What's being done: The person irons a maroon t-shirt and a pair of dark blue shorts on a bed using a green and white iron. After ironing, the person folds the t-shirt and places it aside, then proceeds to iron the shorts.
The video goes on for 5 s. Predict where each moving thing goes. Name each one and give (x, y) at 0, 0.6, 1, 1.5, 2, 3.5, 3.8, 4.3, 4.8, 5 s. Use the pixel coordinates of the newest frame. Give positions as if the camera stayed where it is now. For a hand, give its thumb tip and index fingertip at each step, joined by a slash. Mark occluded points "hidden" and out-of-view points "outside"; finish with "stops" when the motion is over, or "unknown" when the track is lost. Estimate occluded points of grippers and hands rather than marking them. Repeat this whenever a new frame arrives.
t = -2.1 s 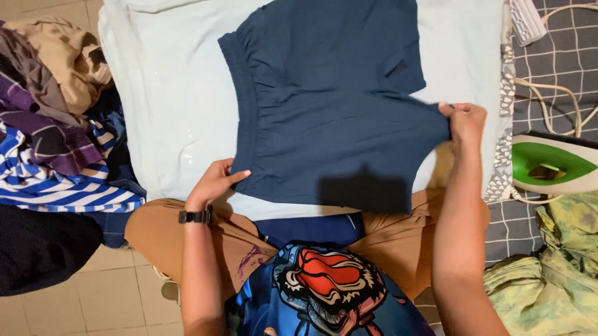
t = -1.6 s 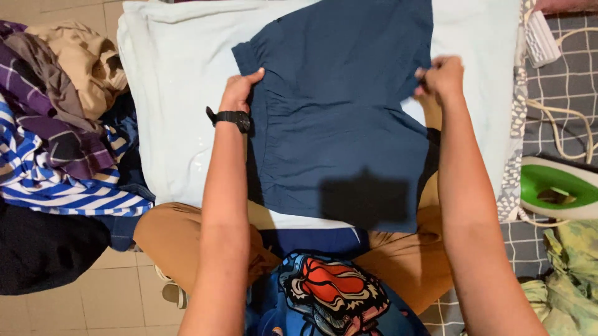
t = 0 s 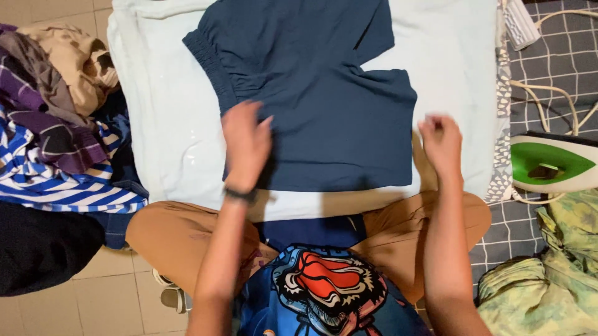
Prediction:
left hand: (266, 122)/(258, 107) (335, 45)/(344, 40) (349, 53)/(358, 34) (370, 145)/(368, 117) (255, 154)/(238, 147) (350, 49)/(351, 33) (352, 45)/(345, 32) (357, 108)/(368, 85) (383, 78)/(383, 56) (386, 72)/(385, 68)
right hand: (422, 125)/(427, 120) (407, 58)/(410, 64) (417, 61)/(421, 50) (394, 164)/(402, 166) (419, 150)/(424, 148) (404, 88)/(405, 78) (391, 81)/(398, 78) (366, 114)/(368, 102) (415, 83)/(428, 70) (410, 72)/(415, 80)

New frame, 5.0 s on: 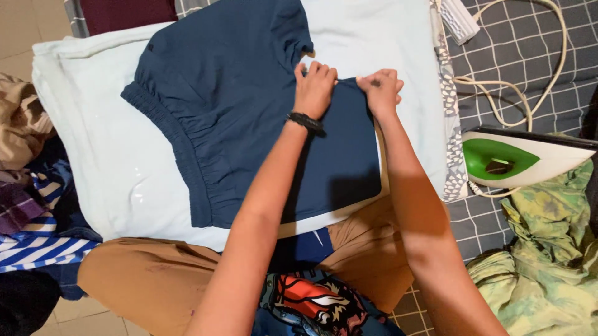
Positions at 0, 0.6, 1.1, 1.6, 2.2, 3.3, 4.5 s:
green and white iron: (514, 160) (515, 164) (486, 134) (350, 165) (359, 143) (349, 238) (318, 125)
left hand: (334, 81)/(333, 77) (366, 158)/(354, 128) (353, 223)/(361, 199) (327, 171)/(328, 144) (328, 171)/(330, 144) (370, 252)/(373, 222) (304, 166)/(298, 136)
right hand: (358, 79)/(365, 85) (491, 179)/(548, 184) (500, 153)/(531, 129) (351, 160)/(351, 134) (360, 134)/(353, 111) (356, 216)/(359, 182) (319, 114)/(322, 90)

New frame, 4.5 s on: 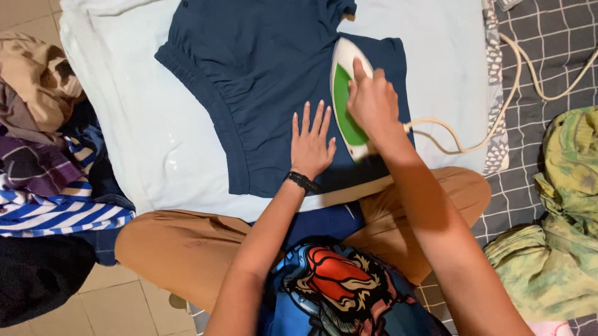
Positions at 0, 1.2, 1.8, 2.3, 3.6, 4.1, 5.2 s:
dark blue shorts: (280, 84) (280, 84) (284, 93) (290, 93) stops
green and white iron: (355, 95) (354, 147) (361, 138) (345, 152) (380, 133) (329, 137) (357, 129)
left hand: (331, 139)/(327, 108) (313, 91)/(314, 58) (240, 142)/(223, 144) (242, 152)/(221, 136) (237, 147)/(237, 147) (240, 133)/(233, 138) (224, 117)/(221, 118)
right hand: (352, 84)/(357, 59) (353, 146)/(352, 123) (357, 137)/(350, 111) (341, 173)/(325, 147) (383, 142)/(368, 123) (320, 146)/(307, 125) (350, 127)/(344, 103)

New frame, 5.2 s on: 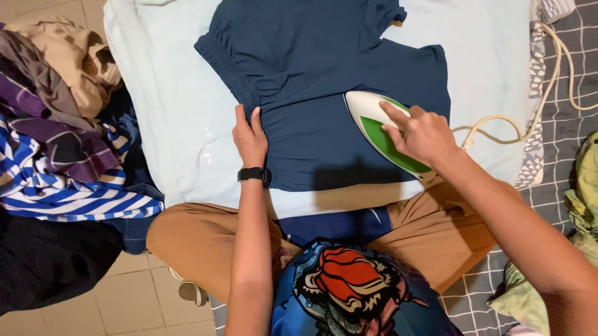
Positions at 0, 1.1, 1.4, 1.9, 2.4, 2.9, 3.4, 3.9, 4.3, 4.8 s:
green and white iron: (391, 131) (380, 122) (389, 115) (403, 94) (418, 88) (429, 109) (434, 127) (427, 150) (393, 112) (392, 138)
left hand: (255, 108)/(251, 109) (259, 109)/(250, 104) (256, 108)/(250, 106) (257, 109)/(251, 105) (257, 107)/(250, 104) (257, 106)/(250, 106) (256, 105)/(251, 103) (288, 128)/(271, 114) (349, 138)/(342, 108) (348, 139)/(339, 110)
right hand: (384, 127)/(379, 102) (380, 112)/(383, 84) (388, 100)/(396, 74) (402, 75)/(413, 48) (423, 67)/(434, 43) (436, 92)/(450, 70) (441, 110)/(451, 87) (429, 134)/(435, 110) (394, 98)/(402, 71) (391, 122)/(396, 98)

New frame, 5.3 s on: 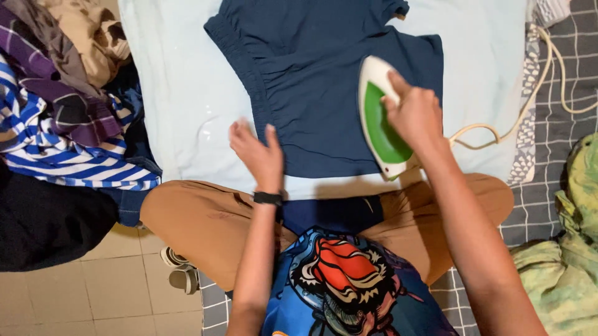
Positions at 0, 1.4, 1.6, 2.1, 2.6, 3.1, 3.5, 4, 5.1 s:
green and white iron: (386, 117) (378, 108) (325, 104) (386, 85) (389, 81) (363, 80) (411, 82) (591, 106) (576, 117)
left hand: (268, 124)/(241, 117) (247, 96)/(251, 95) (246, 98)/(252, 99) (249, 97)/(250, 103) (247, 98)/(249, 107) (247, 96)/(250, 104) (249, 100)/(252, 107) (397, 149)/(393, 127) (464, 164)/(460, 134)
right hand: (386, 101)/(392, 72) (365, 121)/(373, 94) (307, 120)/(303, 93) (369, 97)/(377, 66) (366, 85)/(379, 57) (343, 84)/(352, 56) (400, 74)/(419, 53) outside (574, 134)/outside

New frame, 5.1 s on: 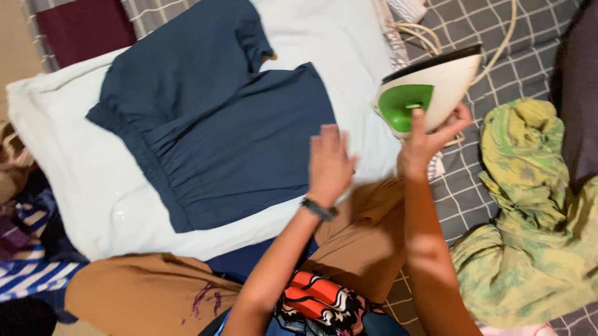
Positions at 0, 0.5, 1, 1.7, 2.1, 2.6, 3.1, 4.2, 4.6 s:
dark blue shorts: (220, 112) (221, 103) (258, 181) (269, 192) (264, 190) (248, 180) (238, 165) (257, 165) (257, 168)
green and white iron: (428, 91) (421, 79) stops
left hand: (356, 159)/(343, 133) (186, 180)/(175, 188) (209, 276)/(193, 276) (165, 186)/(161, 195) (152, 183)/(156, 186) (151, 171)/(151, 163) (238, 186)/(242, 183) (311, 196)/(310, 195) (230, 187)/(217, 175)
right hand: (417, 109)/(457, 102) (321, 155)/(327, 122) (376, 261)/(361, 240) (338, 134)/(340, 134) (363, 133)/(362, 138) (279, 83)/(269, 75) (316, 96)/(316, 83) (358, 128)/(356, 127) (331, 128)/(353, 139)

